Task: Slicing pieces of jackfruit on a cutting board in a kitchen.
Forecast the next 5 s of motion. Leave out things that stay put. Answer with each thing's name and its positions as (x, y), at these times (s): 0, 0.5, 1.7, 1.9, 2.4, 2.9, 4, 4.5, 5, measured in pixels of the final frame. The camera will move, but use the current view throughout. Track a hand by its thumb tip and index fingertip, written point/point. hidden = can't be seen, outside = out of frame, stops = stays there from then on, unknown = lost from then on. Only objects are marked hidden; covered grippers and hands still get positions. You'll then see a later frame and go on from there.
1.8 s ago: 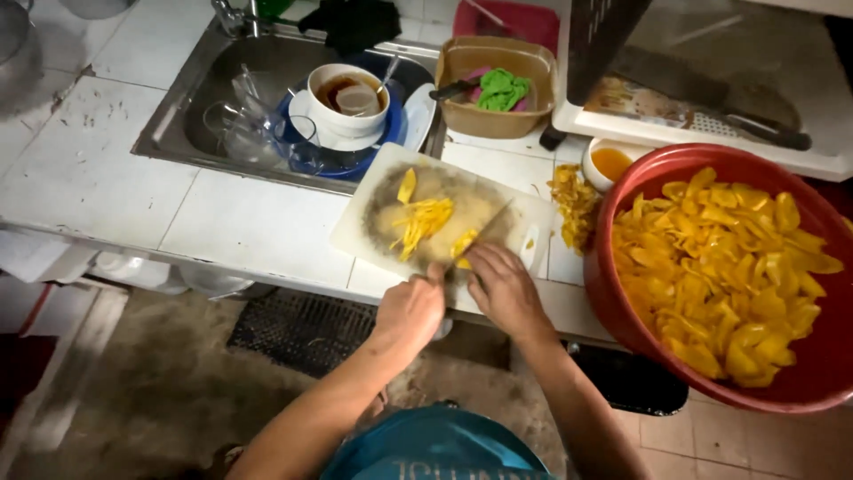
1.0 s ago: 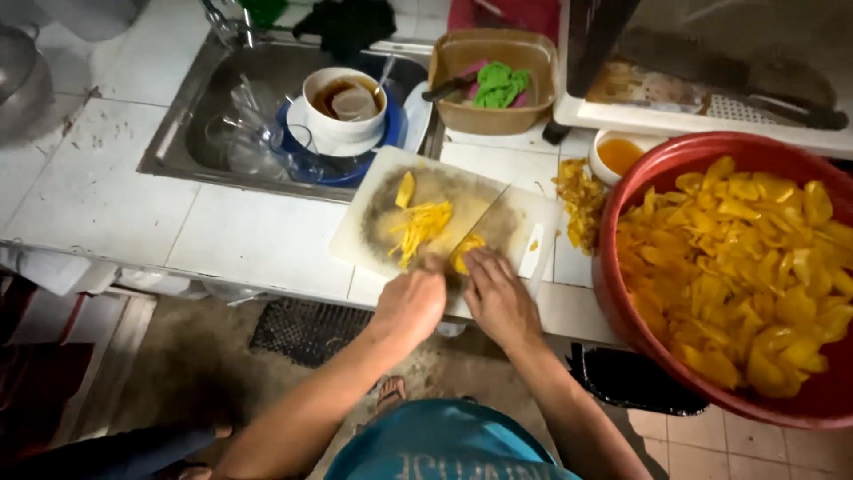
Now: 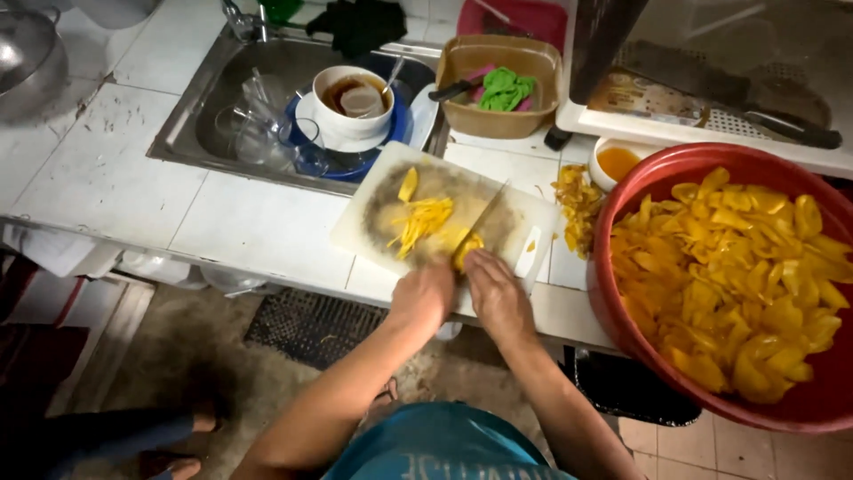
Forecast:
black-handled kitchen knife: (471, 228) (471, 213) (464, 232) (471, 221) (463, 237) (470, 216) (480, 218) (487, 223) (457, 207)
left hand: (440, 278)/(439, 267) (451, 252)/(446, 251) (428, 278)/(430, 271) (438, 262)/(439, 252) (425, 300)/(423, 285) (440, 259)/(436, 254) (449, 258)/(445, 248) (448, 265)/(448, 253) (413, 248)/(411, 230)
right hand: (472, 274)/(469, 260) (473, 277)/(468, 263) (467, 280)/(467, 249) (469, 279)/(463, 258) (469, 279)/(465, 262) (471, 278)/(468, 262) (476, 279)/(476, 271) (476, 278)/(480, 274) (477, 280)/(490, 280)

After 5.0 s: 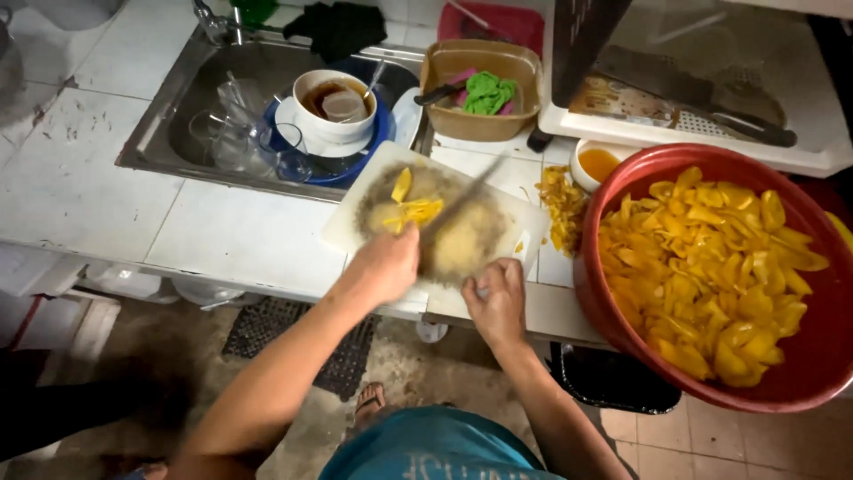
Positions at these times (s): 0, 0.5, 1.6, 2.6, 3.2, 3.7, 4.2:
black-handled kitchen knife: (453, 208) (407, 231) (442, 233) (459, 235) (463, 221) (467, 203) (463, 245)
yellow jackfruit wedge: (401, 184) (387, 181) (450, 255) (454, 259) (456, 255) (455, 259) (457, 270)
left hand: (410, 249)/(407, 232) (403, 263)/(402, 256) (401, 296)/(396, 278) (422, 300)/(418, 288) (428, 279)/(422, 271) (442, 252)/(440, 244) (424, 307)/(423, 299)
right hand: (473, 280)/(486, 279) (401, 161)/(410, 160) (469, 258)/(472, 244) (462, 285)/(459, 264) (463, 278)/(462, 263) stops

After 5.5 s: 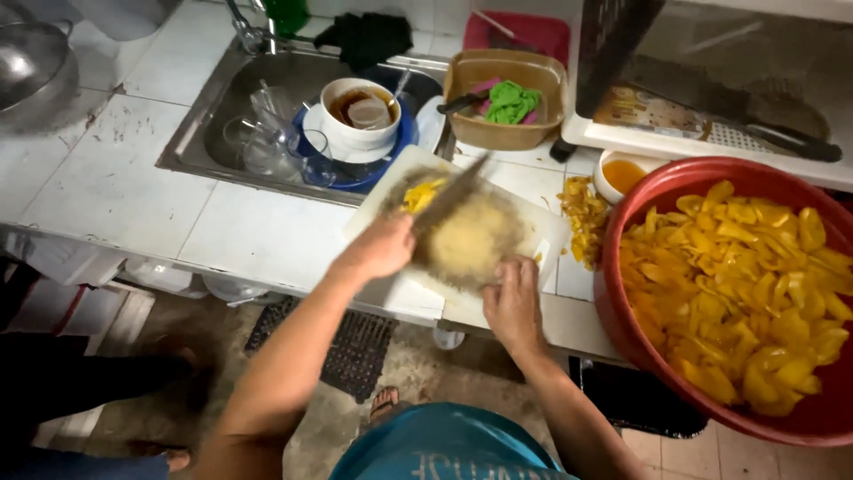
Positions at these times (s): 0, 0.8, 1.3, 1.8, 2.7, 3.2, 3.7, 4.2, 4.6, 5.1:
black-handled kitchen knife: (444, 201) (405, 197) (366, 215) (416, 216) (426, 236) (381, 237) (462, 255) (473, 256) (441, 239) (405, 237)
pile of jackfruit strips: (420, 196) (388, 227) (398, 230) (408, 204) stops
long yellow jackfruit piece: hidden hidden hidden hidden (644, 236) (461, 250) stops
small yellow jackfruit piece: hidden hidden hidden hidden hidden hidden hidden hidden (636, 214) (522, 220)
left hand: (407, 235)/(407, 230) (358, 210)/(365, 183) (333, 232)/(341, 195) (378, 258)/(369, 253) (395, 280)/(383, 267) (357, 283)/(342, 267) (419, 290)/(412, 281) (438, 289)/(427, 277) (407, 282)/(397, 272) (373, 276)/(365, 270)
right hand: (496, 285)/(501, 268) (434, 258)/(421, 226) (412, 230)/(403, 182) (657, 213)/(664, 211) (651, 231)/(648, 222) (486, 266)/(478, 250) (687, 248)/(694, 246) (680, 263)/(683, 257) (635, 239)/(622, 221) (534, 225)/(534, 218)

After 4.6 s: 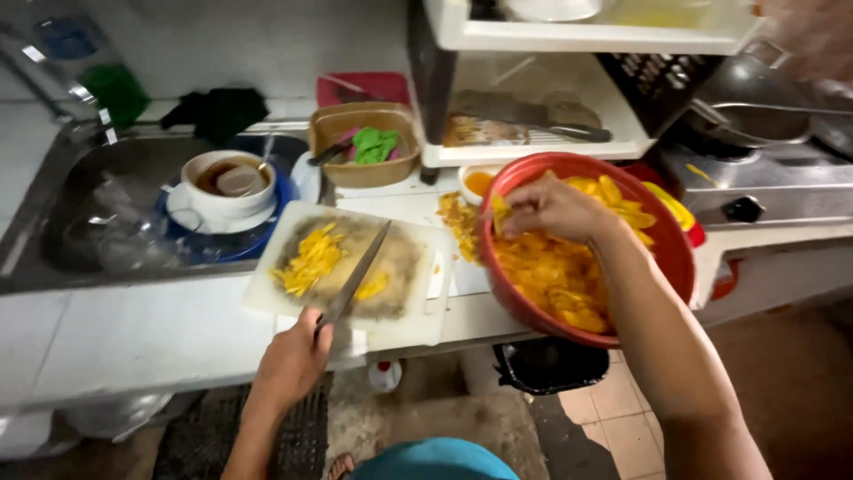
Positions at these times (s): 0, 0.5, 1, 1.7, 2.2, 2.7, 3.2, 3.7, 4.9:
black-handled kitchen knife: (352, 280) (316, 287) (336, 290) (374, 290) (365, 280) (380, 286) (392, 291) (425, 262) (360, 239)
small yellow jackfruit piece: (500, 213) (407, 244) (397, 272) (424, 253) (413, 262) (417, 268) (415, 271) (435, 270) (380, 277)
left hand: (330, 330)/(318, 323) (294, 334)/(284, 332) (310, 341)/(302, 332) (342, 359)/(337, 336) (342, 343)/(332, 336) (344, 355)/(339, 325) (353, 350)/(349, 327) (406, 293)/(406, 302) (345, 263)/(346, 282)
right hand: (506, 233)/(493, 222) (428, 243)/(427, 237) (411, 259)/(409, 250) (428, 247)/(430, 242) (432, 261)/(431, 258) (421, 276)/(426, 266) (425, 277)/(429, 277) (441, 276)/(444, 269) (421, 251)/(415, 236)

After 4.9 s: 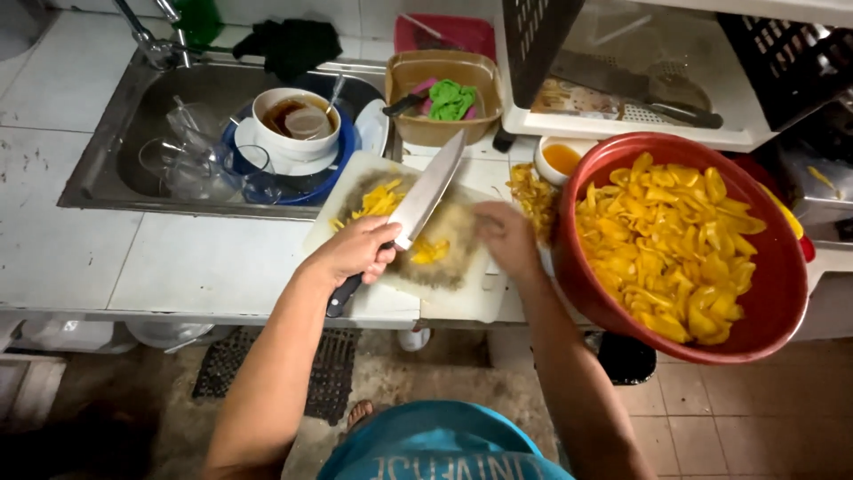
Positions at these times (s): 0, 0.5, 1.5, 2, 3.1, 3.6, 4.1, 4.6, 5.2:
black-handled kitchen knife: (418, 204) (408, 200) (393, 225) (426, 237) (430, 248) (467, 255) (491, 238) (469, 187) (384, 215)
curved yellow jackfruit piece: hidden hidden hidden (608, 201) (471, 261) (475, 263) (491, 266) (445, 280) (420, 247)
left hand: (400, 227)/(398, 247) (389, 228)/(390, 245) (374, 256)/(374, 276) (405, 267)/(395, 292) (402, 300)/(394, 296) (433, 309)/(432, 297) (474, 268)/(469, 266) (456, 211)/(455, 224) (371, 251)/(370, 262)
right hand: (477, 224)/(474, 207) (422, 252)/(427, 238) (558, 197)/(557, 196) (607, 215)/(615, 208) (465, 264)/(468, 256) (472, 263)/(486, 270) (480, 260)/(492, 265) (452, 281)/(446, 265) (421, 242)/(424, 236)

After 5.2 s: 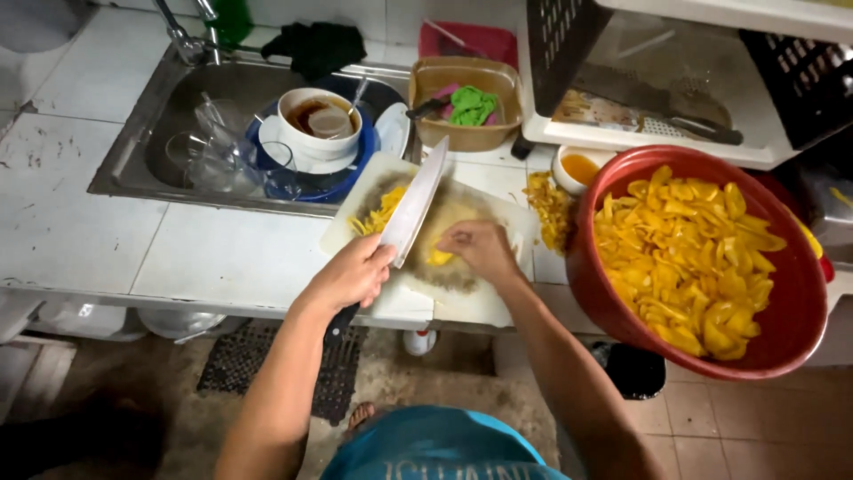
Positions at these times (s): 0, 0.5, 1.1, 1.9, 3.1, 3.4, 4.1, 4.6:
black-handled kitchen knife: (409, 216) (418, 244) (444, 231) (462, 226) (469, 234) (478, 229) (469, 235) (472, 217)
long yellow jackfruit piece: (440, 257) (439, 249) (448, 248) (458, 249) stops
small yellow jackfruit piece: hidden (442, 241) (454, 240) (467, 238) (479, 240) hidden hidden hidden
curved yellow jackfruit piece: (441, 251) (443, 245) (451, 244) (459, 246) stops
left hand: (394, 251)/(392, 262) (396, 282)/(398, 290) (401, 281)/(400, 269) (419, 277)/(421, 258) (429, 281)/(428, 271) (449, 262)/(444, 266) (429, 290)/(429, 285) (433, 266)/(431, 262)
right hand: (442, 246)/(445, 239) (447, 270)/(443, 245) (459, 266)/(457, 248) (460, 268)/(459, 255) (462, 268)/(463, 257) stops

